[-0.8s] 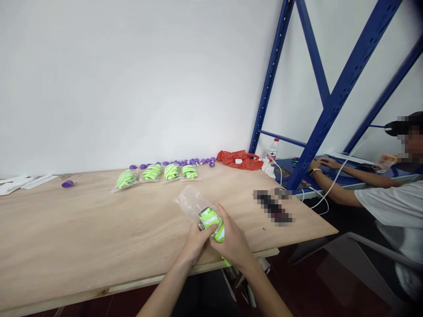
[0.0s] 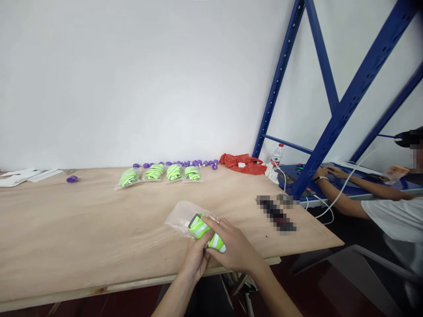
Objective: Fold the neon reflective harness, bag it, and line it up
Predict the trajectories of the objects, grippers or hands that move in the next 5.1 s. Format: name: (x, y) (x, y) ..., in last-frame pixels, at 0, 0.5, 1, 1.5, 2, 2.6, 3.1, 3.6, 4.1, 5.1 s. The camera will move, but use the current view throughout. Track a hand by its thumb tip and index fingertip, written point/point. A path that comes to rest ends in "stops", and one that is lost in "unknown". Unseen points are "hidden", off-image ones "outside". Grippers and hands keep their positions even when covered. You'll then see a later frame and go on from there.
neon reflective harness: (207, 233) (208, 221) (206, 217) (200, 220) (196, 210) (197, 200) (195, 202) (202, 207) (197, 210) (193, 214)
clear zip plastic bag: (190, 221) (183, 208) (187, 209) (189, 207) (192, 207) (199, 203) (198, 207) (202, 210) (199, 212) (193, 212)
left hand: (213, 228)/(212, 220) (207, 216)/(206, 206) (211, 224)/(214, 215) (203, 217)/(203, 210) (206, 215)/(204, 207) (212, 217)/(210, 212) (207, 219)/(208, 212) (209, 227)/(208, 216) (200, 214)/(196, 206) (192, 195)/(195, 192)
right hand: (211, 245)/(201, 218) (216, 238)/(218, 219) (212, 234)/(220, 217) (207, 240)/(215, 222) (210, 237)/(214, 230) (207, 228)/(199, 233) (220, 233)/(226, 242) (210, 226)/(215, 223) (216, 229)/(210, 228) (199, 185)/(204, 188)

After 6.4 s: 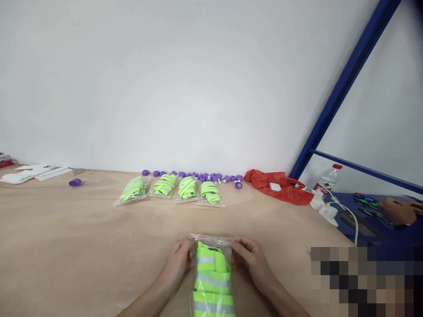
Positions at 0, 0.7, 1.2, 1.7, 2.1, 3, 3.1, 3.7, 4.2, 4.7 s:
neon reflective harness: (213, 283) (215, 279) (216, 279) (217, 281) (218, 284) (223, 290) (223, 289) (222, 291) (221, 295) (220, 291)
clear zip plastic bag: (213, 278) (215, 275) (216, 275) (218, 277) (218, 279) (222, 285) (222, 284) (221, 287) (222, 290) (220, 287)
right hand: (230, 240)/(230, 250) (226, 243)/(228, 255) (227, 243)/(231, 255) (224, 247)/(229, 259) (222, 249)/(227, 260) (220, 260)/(226, 267) (219, 260)/(225, 267) (217, 261)/(225, 267) (217, 265)/(222, 273) (221, 254)/(226, 264)

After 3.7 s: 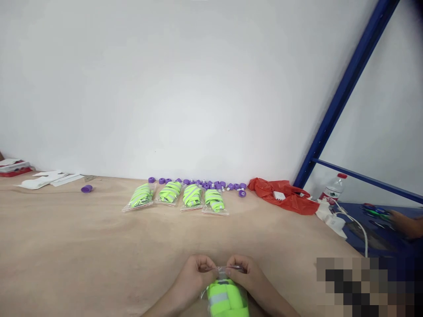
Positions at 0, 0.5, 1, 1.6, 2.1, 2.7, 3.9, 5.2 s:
neon reflective harness: (227, 300) (227, 304) (226, 300) (228, 293) (227, 296) (228, 298) (226, 289) (238, 211)
clear zip plastic bag: (227, 296) (227, 300) (226, 296) (227, 288) (226, 291) (227, 293) (225, 285) (238, 212)
left hand: (226, 273)/(216, 276) (227, 273)/(218, 281) (225, 269)/(215, 275) (211, 251)/(203, 263) (215, 255)/(208, 265) (220, 259)/(209, 269) (211, 247)/(216, 265) (213, 257)/(217, 262)
right hand: (222, 269)/(230, 277) (222, 273)/(228, 282) (226, 262)/(231, 273) (233, 252)/(237, 264) (228, 258)/(234, 269) (226, 262)/(233, 274) (234, 247)/(230, 262) (246, 226)/(241, 213)

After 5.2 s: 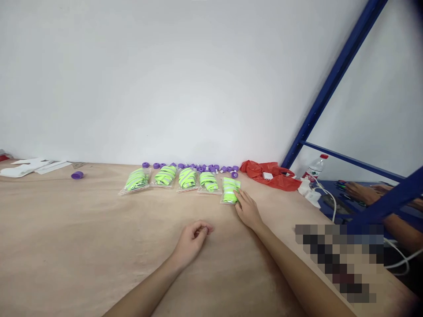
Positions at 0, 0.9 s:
neon reflective harness: (231, 190) (226, 181)
clear zip plastic bag: (231, 191) (226, 182)
right hand: (238, 202)/(233, 192) (235, 192)/(241, 180)

